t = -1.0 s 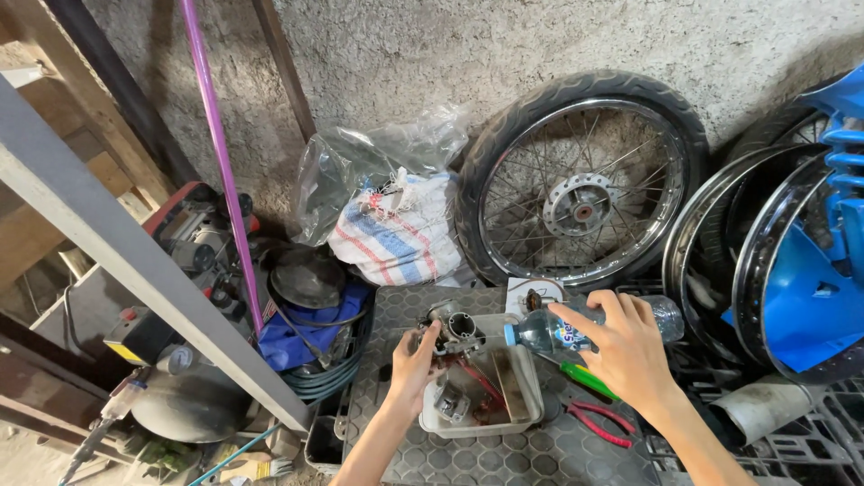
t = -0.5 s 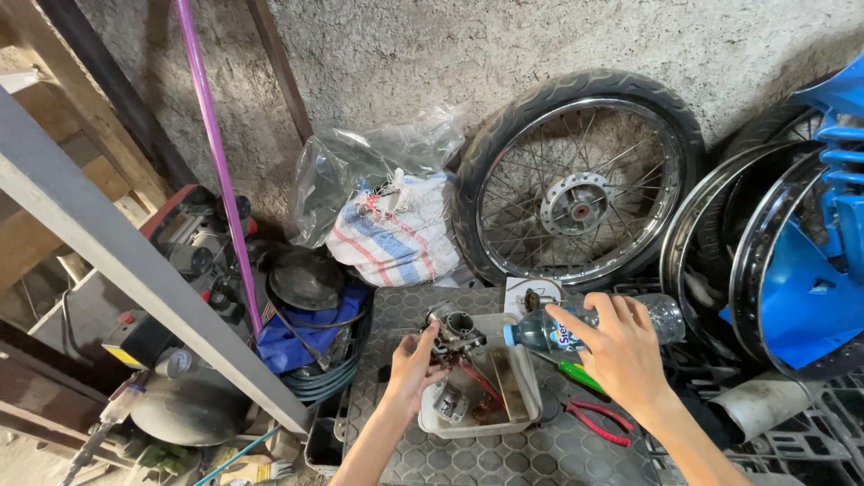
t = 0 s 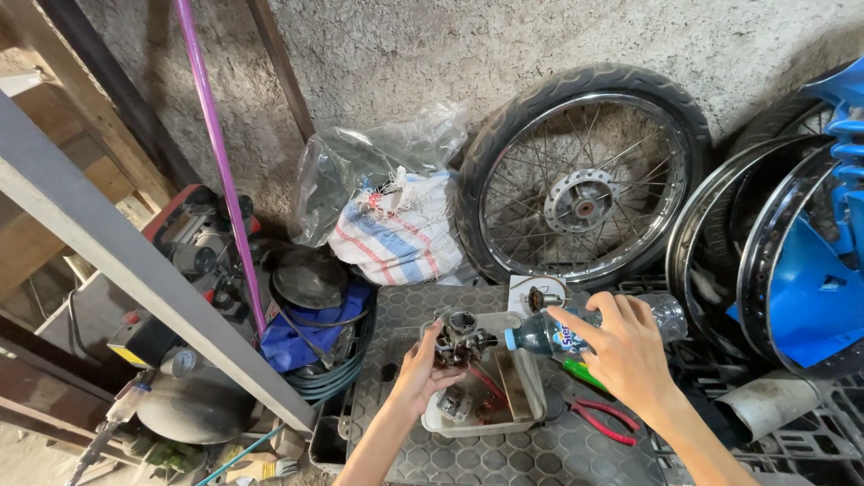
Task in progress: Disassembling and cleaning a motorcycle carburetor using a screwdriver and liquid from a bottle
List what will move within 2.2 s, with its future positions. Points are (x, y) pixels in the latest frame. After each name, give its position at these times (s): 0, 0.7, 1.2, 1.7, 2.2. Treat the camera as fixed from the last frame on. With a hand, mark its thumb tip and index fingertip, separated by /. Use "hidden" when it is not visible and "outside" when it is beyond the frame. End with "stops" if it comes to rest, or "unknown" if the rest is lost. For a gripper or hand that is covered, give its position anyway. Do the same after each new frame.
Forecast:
left hand: (438, 325)/(435, 340) (457, 344)/(453, 329) (458, 366)/(445, 327) (456, 366)/(457, 331) (454, 353)/(441, 318)
right hand: (589, 353)/(555, 310) (596, 344)/(557, 308) (605, 338)/(568, 302) (589, 347)/(548, 313) (600, 347)/(566, 306)

